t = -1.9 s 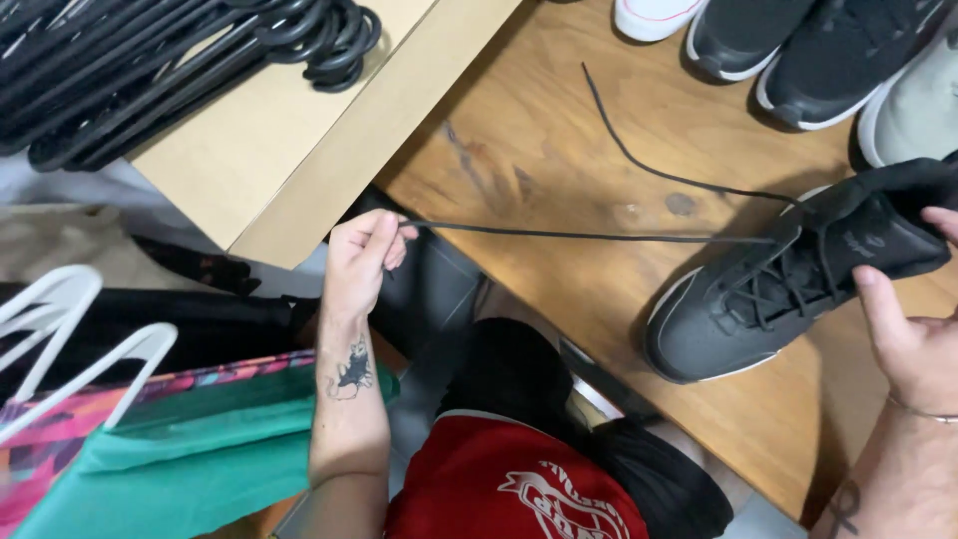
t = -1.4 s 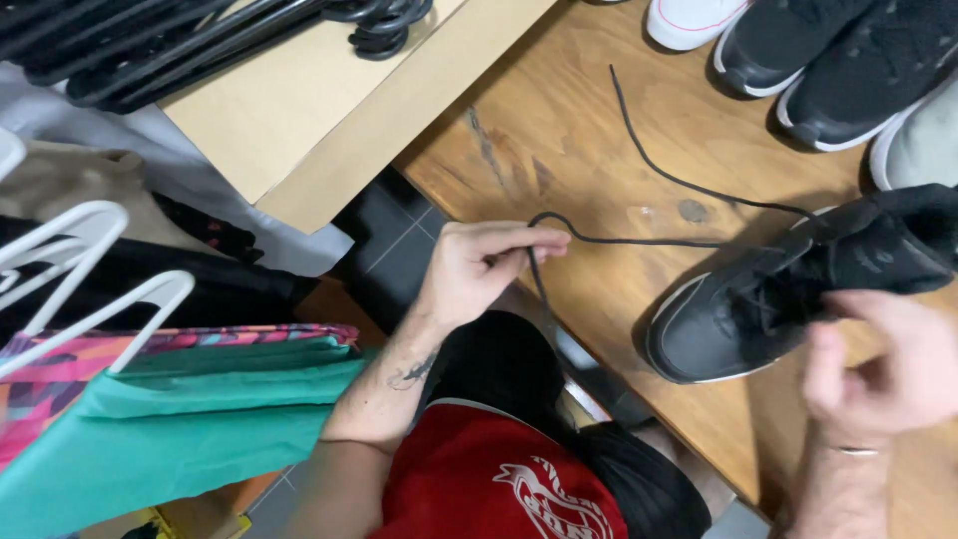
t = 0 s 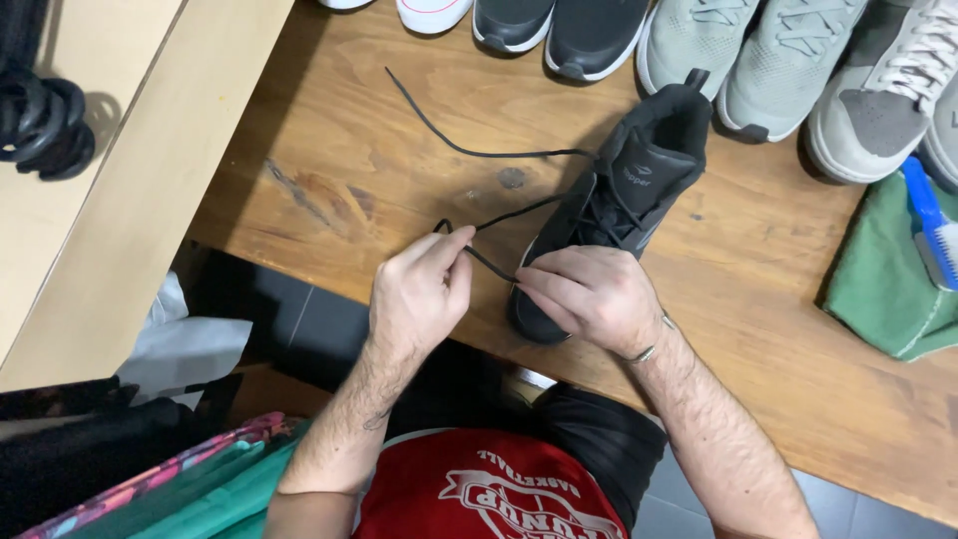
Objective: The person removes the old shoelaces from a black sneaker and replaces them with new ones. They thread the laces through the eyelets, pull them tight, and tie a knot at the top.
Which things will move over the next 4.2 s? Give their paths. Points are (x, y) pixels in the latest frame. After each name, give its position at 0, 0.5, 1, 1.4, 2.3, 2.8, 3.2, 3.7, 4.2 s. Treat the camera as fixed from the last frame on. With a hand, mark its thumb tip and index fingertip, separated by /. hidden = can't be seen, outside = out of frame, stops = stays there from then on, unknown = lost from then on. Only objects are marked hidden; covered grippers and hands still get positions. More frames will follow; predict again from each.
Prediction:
black high-top sneaker: (617, 202) (617, 202) (625, 226) (634, 224) (640, 227) (610, 238) (611, 240) (597, 232) (589, 231)
black shoelace: (572, 195) (570, 198) (580, 162) (594, 162) (580, 168) (649, 204) (648, 208) (646, 213) (610, 220)
left hand: (456, 250)/(474, 237) (538, 261)/(556, 246) (636, 195)/(644, 207) (652, 200)/(650, 224) (674, 188)/(719, 162) (643, 133)/(615, 162) (641, 139)/(645, 163) (586, 162)/(616, 128) (611, 159)/(617, 144)
right hand: (526, 289)/(520, 278) (554, 268)/(545, 254) (688, 199)/(678, 189) (721, 208)/(711, 211) (686, 213)/(699, 201) (896, 264)/(870, 276) unknown

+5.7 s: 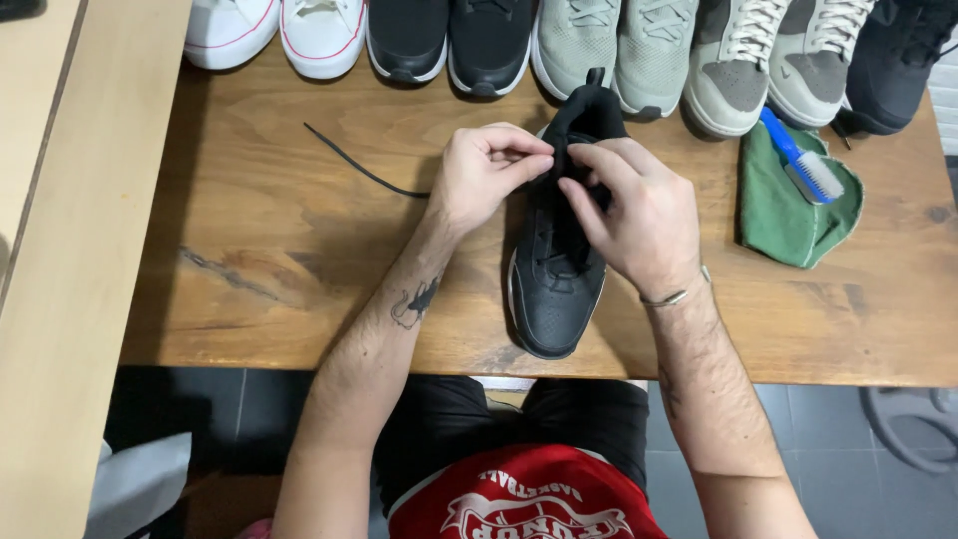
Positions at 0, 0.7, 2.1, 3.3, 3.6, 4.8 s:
black high-top sneaker: (560, 228) (576, 229) (595, 216) (591, 224) (596, 218) (608, 223)
black shoelace: (554, 217) (560, 183) (560, 185) (602, 203) (599, 204) (597, 209)
left hand: (551, 161)/(551, 144) (353, 73)/(358, 72) (307, 339)/(325, 330) (639, 164)/(628, 171) (636, 145)/(615, 162) (617, 149)/(624, 166)
right hand: (570, 178)/(570, 158) (647, 160)/(640, 167) (660, 168)/(657, 147) (652, 164)/(639, 148) (643, 169)/(638, 147) (645, 169)/(643, 148)

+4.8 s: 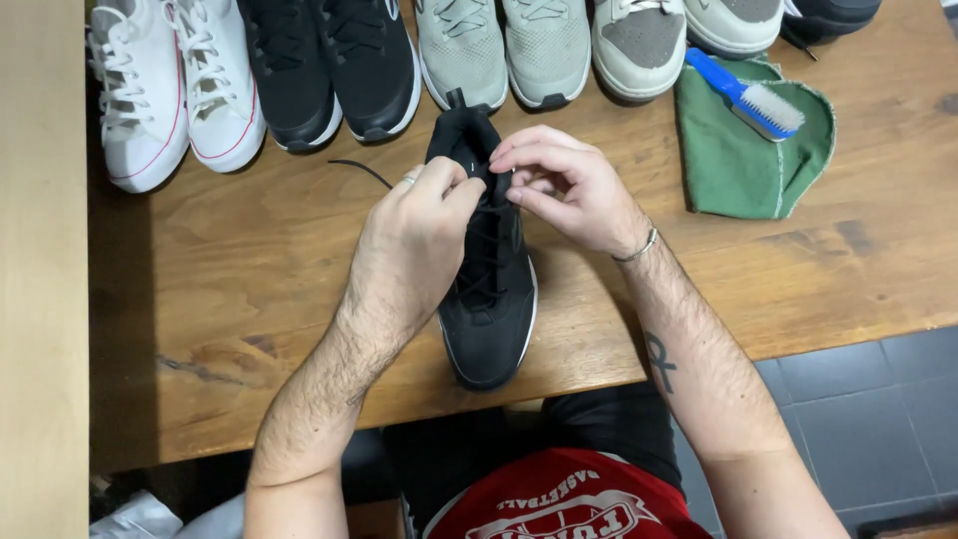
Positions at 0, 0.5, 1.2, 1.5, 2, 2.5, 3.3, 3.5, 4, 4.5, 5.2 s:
black high-top sneaker: (484, 252) (482, 251) (482, 253) (473, 254) (460, 254) (467, 254) (467, 260) (469, 262) (467, 265) (547, 299) outside
black shoelace: (486, 232) (483, 235) (479, 241) (474, 234) (474, 221) (469, 240) (469, 240) (469, 240) (468, 241) (563, 284) outside
left hand: (450, 185)/(469, 197) (479, 176)/(480, 182) (483, 191)/(489, 188) (469, 170)/(486, 176) (453, 171)/(467, 160) (478, 180)/(481, 170) (467, 196)/(474, 185) (458, 204)/(468, 184) (399, 227)/(398, 206) (534, 380)/(490, 316) (652, 463)/(644, 466)
right hand: (507, 186)/(494, 167) (507, 187)/(496, 167) (499, 195)/(504, 185) (509, 185)/(514, 182) (808, 87)/(816, 75) (647, 125)/(637, 97) (490, 185)/(500, 159) (492, 186)/(502, 146) (457, 362)/(517, 256) (521, 432)/(594, 285) (944, 278)/outside

